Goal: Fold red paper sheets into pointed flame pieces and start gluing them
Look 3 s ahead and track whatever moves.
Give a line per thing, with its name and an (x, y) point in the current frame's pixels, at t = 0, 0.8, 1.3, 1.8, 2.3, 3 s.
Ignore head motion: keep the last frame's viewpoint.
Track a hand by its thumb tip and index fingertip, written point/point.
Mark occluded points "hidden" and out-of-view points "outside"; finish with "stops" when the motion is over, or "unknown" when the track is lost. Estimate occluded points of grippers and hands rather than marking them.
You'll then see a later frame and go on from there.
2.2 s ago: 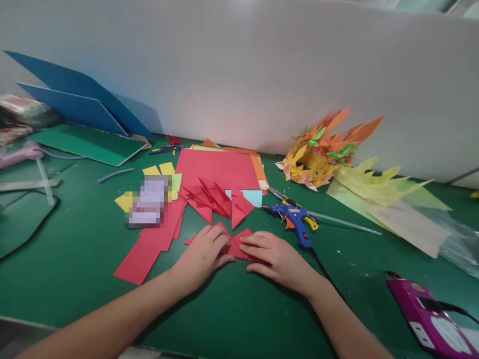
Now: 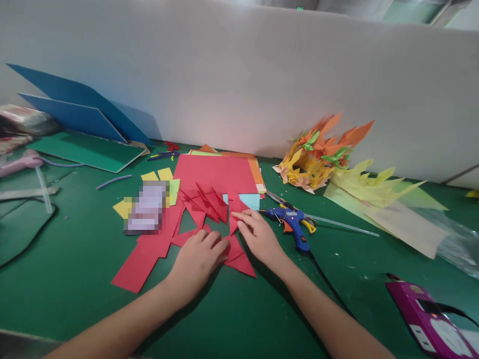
folded red paper flame piece: (237, 212) (249, 252) (252, 257) (249, 260) stops
folded red paper triangle: (237, 256) (228, 253) (230, 254) (227, 251) (227, 252) (225, 246)
left hand: (223, 251)/(224, 249) (221, 254)/(217, 246) (224, 256)/(218, 252) (231, 266)/(216, 253) (231, 267)/(217, 253) (236, 265)/(233, 263)
right hand: (239, 220)/(229, 215) (252, 255)/(243, 241) (253, 262)/(239, 250) (250, 268)/(238, 254) (249, 271)/(237, 256) (248, 273)/(237, 257)

